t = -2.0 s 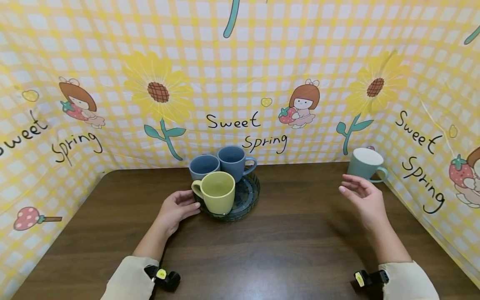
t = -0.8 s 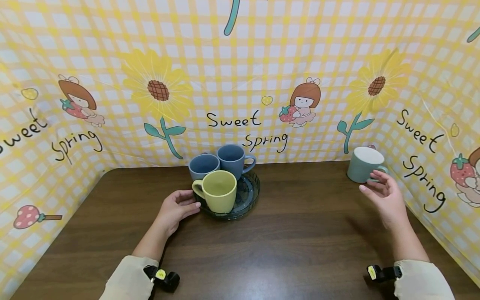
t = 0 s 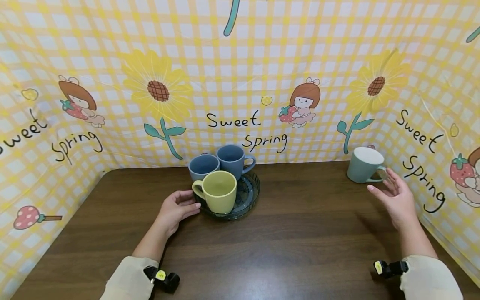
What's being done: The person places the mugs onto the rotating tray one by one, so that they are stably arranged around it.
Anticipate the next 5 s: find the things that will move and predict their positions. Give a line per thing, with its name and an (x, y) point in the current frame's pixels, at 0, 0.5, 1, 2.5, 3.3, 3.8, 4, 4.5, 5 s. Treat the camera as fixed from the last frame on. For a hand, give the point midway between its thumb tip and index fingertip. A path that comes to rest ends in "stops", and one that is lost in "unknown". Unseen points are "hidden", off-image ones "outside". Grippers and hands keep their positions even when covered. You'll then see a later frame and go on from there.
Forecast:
teal mug with white interior: (365, 164) (365, 164) (365, 164) (365, 164) (362, 166) (359, 167) (358, 167) stops
left hand: (189, 198) (189, 198) (187, 190) (188, 188) (189, 190) stops

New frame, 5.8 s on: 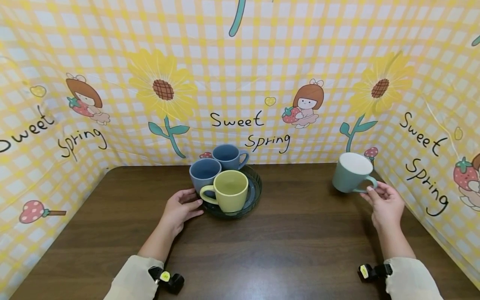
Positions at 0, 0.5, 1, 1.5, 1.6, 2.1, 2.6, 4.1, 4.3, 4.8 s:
teal mug with white interior: (352, 172) (347, 172) (339, 172) (330, 172) (327, 172) (319, 172) (310, 171) (282, 168) (277, 166) (265, 165)
right hand: (358, 184) (354, 185) (347, 184) (338, 183) (337, 183) (329, 183) (320, 183) (292, 175) (288, 173) (276, 171)

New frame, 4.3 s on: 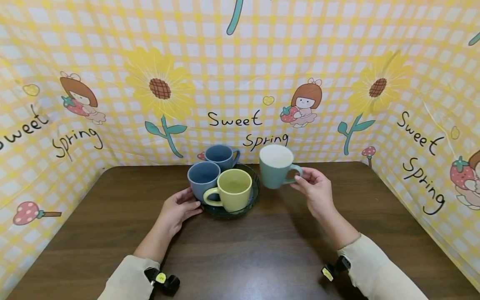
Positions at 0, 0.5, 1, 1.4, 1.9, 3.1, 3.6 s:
teal mug with white interior: (275, 166) (264, 164) (253, 165) (249, 164) (247, 166) stops
right hand: (286, 173) (274, 171) (264, 171) (259, 171) (254, 175) (253, 182) (258, 183)

